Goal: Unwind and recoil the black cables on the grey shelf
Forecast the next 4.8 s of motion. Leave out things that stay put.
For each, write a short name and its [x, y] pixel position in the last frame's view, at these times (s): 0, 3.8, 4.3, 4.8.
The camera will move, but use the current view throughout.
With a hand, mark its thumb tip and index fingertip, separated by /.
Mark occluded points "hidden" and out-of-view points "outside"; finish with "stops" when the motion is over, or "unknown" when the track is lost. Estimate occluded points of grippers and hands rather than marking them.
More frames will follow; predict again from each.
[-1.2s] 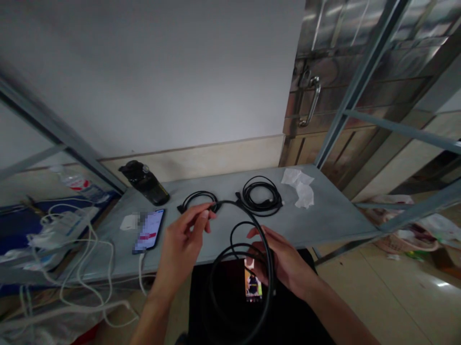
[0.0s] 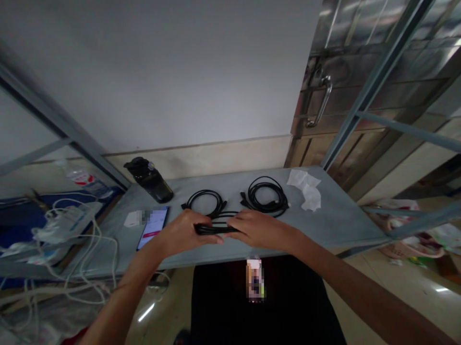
black cable: [216, 226] [207, 205] stops
crumpled white wipe: [311, 198] hidden hidden [322, 201]

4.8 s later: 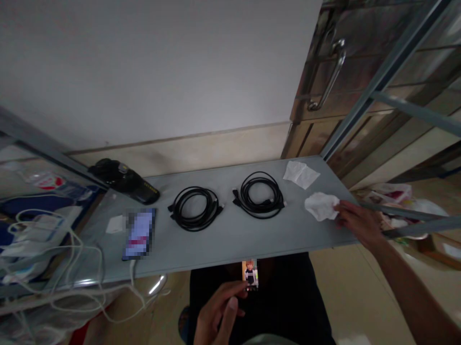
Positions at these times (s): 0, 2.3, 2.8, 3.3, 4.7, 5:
black cable: [259, 194] [258, 242] [263, 241] [261, 242] [193, 207] [193, 208]
crumpled white wipe: [321, 206] [329, 192] stops
left hand: [232, 295]/[242, 286] [212, 293]/[230, 273] [50, 304]/[95, 277] [157, 261]/[178, 246] [182, 206]/[178, 200] [182, 215]/[172, 205]
right hand: [333, 205]/[332, 206] [289, 271]/[276, 270] unknown

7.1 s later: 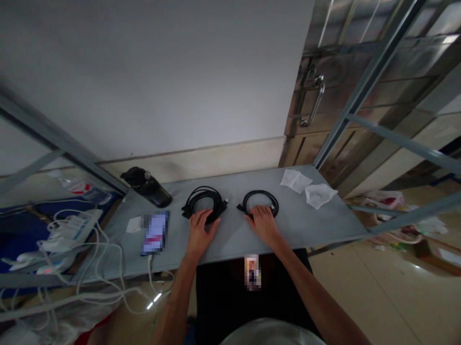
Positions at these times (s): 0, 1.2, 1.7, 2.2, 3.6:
black cable: [259, 203] [265, 240] [285, 237] [262, 234] [203, 205]
left hand: [218, 220]/[213, 212] [195, 247]/[193, 240] [154, 252]/[156, 245] [173, 252]/[178, 246] [190, 199]/[184, 196]
right hand: [246, 216]/[252, 217] [360, 237]/[347, 236] unknown

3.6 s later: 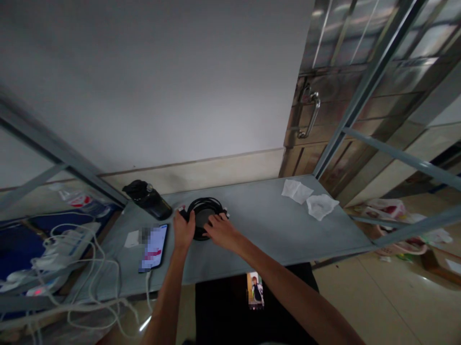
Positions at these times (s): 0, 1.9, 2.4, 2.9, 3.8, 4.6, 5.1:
black cable: [205, 217] [261, 212] stops
right hand: [203, 235]/[206, 228] [282, 241]/[295, 222] [282, 241]/[294, 222] [282, 240]/[295, 223] [282, 238]/[295, 223] [282, 239]/[296, 223] [259, 235]/[262, 217]

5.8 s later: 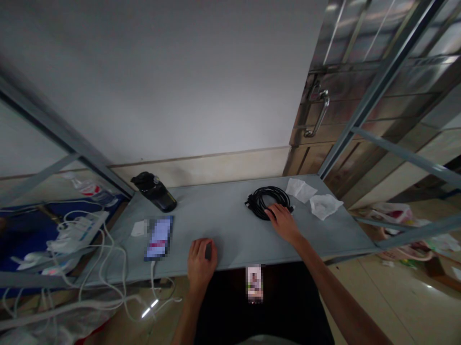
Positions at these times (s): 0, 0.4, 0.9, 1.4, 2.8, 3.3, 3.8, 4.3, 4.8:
black cable: [269, 202] [281, 180] [299, 159] [244, 229] [270, 248] [226, 273] [230, 272] [219, 228] [218, 223]
left hand: [212, 244]/[214, 243] [212, 244]/[214, 243] [232, 253]/[229, 235] [242, 256]/[243, 242] [178, 258]/[168, 252] [202, 260]/[212, 254] [218, 271]/[214, 256] [208, 230]/[201, 223] [220, 246]/[223, 236]
right hand: [266, 210]/[267, 213] [287, 174]/[284, 182] [343, 152]/[317, 171] [264, 234]/[266, 246] [371, 251]/[355, 251] [223, 306]/[216, 299] [205, 340]/[212, 310] [245, 235]/[240, 230] [265, 220]/[263, 212]

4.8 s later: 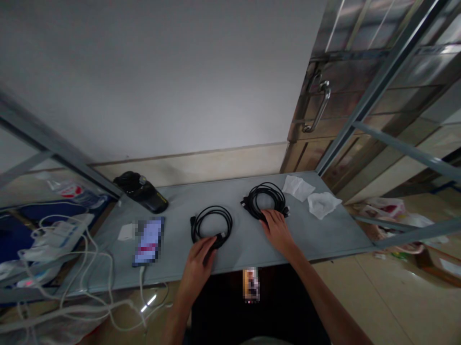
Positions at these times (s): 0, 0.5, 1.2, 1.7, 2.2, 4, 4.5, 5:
black cable: [265, 200] [266, 199] [281, 198] [305, 214] [286, 219] hidden [332, 235] [268, 250]
left hand: [214, 251]/[217, 239] [211, 244]/[211, 234] [210, 255]/[208, 248] [211, 258]/[211, 251] [231, 263]/[231, 249] [255, 226]/[246, 221] [223, 261]/[228, 252] [123, 284]/[133, 271]
right hand: [262, 221]/[259, 212] [263, 218]/[264, 214] [278, 210]/[282, 210] [298, 223]/[302, 224] [283, 230]/[277, 232] unknown

